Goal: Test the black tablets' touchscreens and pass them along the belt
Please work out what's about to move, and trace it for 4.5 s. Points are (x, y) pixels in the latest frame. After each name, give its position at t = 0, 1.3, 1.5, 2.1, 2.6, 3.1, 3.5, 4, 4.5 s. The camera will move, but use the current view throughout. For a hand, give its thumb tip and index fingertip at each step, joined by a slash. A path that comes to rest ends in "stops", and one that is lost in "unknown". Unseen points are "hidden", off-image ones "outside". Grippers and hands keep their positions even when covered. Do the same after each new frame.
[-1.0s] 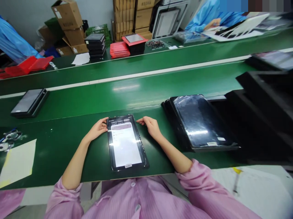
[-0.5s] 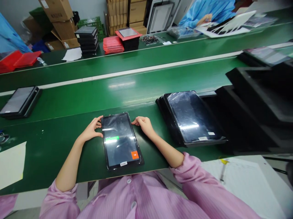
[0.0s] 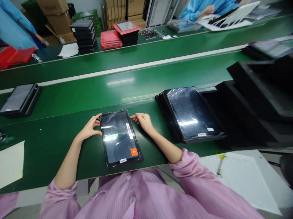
black tablet: (120, 138) (120, 138) (120, 138) (120, 138) (120, 138) (120, 137) (114, 142) (104, 105) (150, 78)
left hand: (103, 133)/(102, 114) (103, 134)/(99, 117) (103, 133)/(103, 121) (104, 134)/(100, 113) (103, 133)/(100, 111) (104, 133)/(103, 114) (105, 134)/(104, 114) (100, 120)/(98, 111) (68, 111)/(65, 108)
right hand: (135, 113)/(130, 118) (139, 113)/(131, 115) (137, 112)/(130, 115) (136, 112)/(129, 113) (136, 112)/(129, 114) (135, 112)/(129, 115) (122, 166)/(112, 149) (115, 121)/(114, 108) (119, 106)/(119, 97)

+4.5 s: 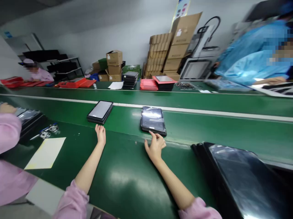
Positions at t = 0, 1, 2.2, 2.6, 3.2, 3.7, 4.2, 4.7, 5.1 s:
black tablet: (100, 109) (111, 117) (131, 149) (147, 147) (167, 164) (162, 169) stops
black tablet: (102, 115) (112, 127) (133, 158) (130, 158) (128, 158) stops
left hand: (103, 126)/(101, 123) (122, 132)/(124, 127) (105, 148)/(106, 140) (117, 143)/(120, 136) (140, 133)/(140, 134) (110, 137)/(114, 128) unknown
right hand: (147, 139)/(150, 131) (144, 140)/(143, 130) (146, 148)/(139, 143) (168, 147)/(157, 142) (186, 163)/(176, 152) (173, 154)/(172, 156) (159, 171)/(155, 170) (181, 162)/(169, 163) (160, 170)/(154, 171)

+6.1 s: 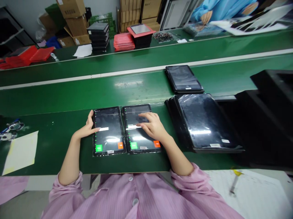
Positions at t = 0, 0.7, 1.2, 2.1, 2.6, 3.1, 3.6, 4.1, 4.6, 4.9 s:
left hand: (100, 128)/(91, 110) (113, 111)/(114, 101) (122, 122)/(124, 108) (116, 100)/(117, 106) (118, 99)/(116, 107) (122, 104)/(124, 107) (117, 108)/(120, 104) (113, 111)/(115, 99) (114, 110)/(116, 95) (118, 115)/(119, 102)
right hand: (140, 124)/(137, 127) (156, 101)/(145, 101) (152, 103)/(144, 104) (158, 100)/(149, 103) (159, 100)/(148, 104) (154, 100)/(149, 106) (160, 99)/(149, 103) (150, 104)/(146, 100) (144, 110)/(148, 98) (148, 107)/(149, 101)

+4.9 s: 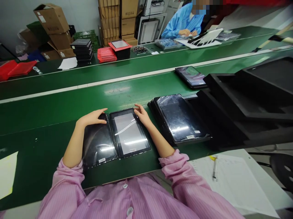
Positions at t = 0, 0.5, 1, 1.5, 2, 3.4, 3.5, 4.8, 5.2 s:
black tablet: (130, 132) (130, 132) (130, 132) (130, 132) (130, 132) (130, 132) (130, 132) (124, 128) (125, 132)
left hand: (106, 122)/(107, 109) (104, 134)/(108, 112) (105, 131)/(108, 120) (104, 131)/(108, 125) (105, 131)/(108, 122) (104, 130)/(108, 121) (104, 130)/(109, 120) (103, 124)/(103, 112) (103, 126)/(103, 113)
right hand: (134, 111)/(134, 105) (133, 125)/(135, 110) (136, 120)/(137, 113) (136, 120)/(138, 119) (136, 120)/(137, 118) (137, 120)/(135, 113) (137, 120)/(135, 113) (124, 111)/(124, 108) (124, 114)/(123, 111)

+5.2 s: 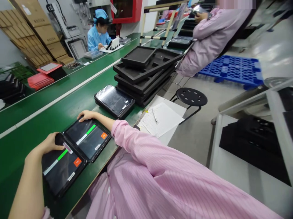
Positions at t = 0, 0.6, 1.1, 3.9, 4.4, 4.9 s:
black tablet: (61, 165) (63, 171) (63, 168) (56, 172) stops
left hand: (64, 145)/(61, 134) (66, 152)/(62, 138) (68, 154)/(66, 138) (71, 137)/(72, 138) (71, 137)/(71, 135) (64, 137)/(69, 136)

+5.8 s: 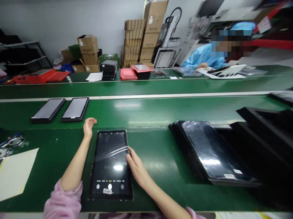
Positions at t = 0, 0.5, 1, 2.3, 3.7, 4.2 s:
black tablet: (111, 164) hidden hidden (146, 100) stops
stack of black tablets: (76, 109) (76, 109) (76, 109) (91, 109) (98, 108) (107, 109)
right hand: (127, 154)/(123, 146) (143, 179)/(139, 184) (154, 148)/(143, 151) (137, 133)/(134, 134) stops

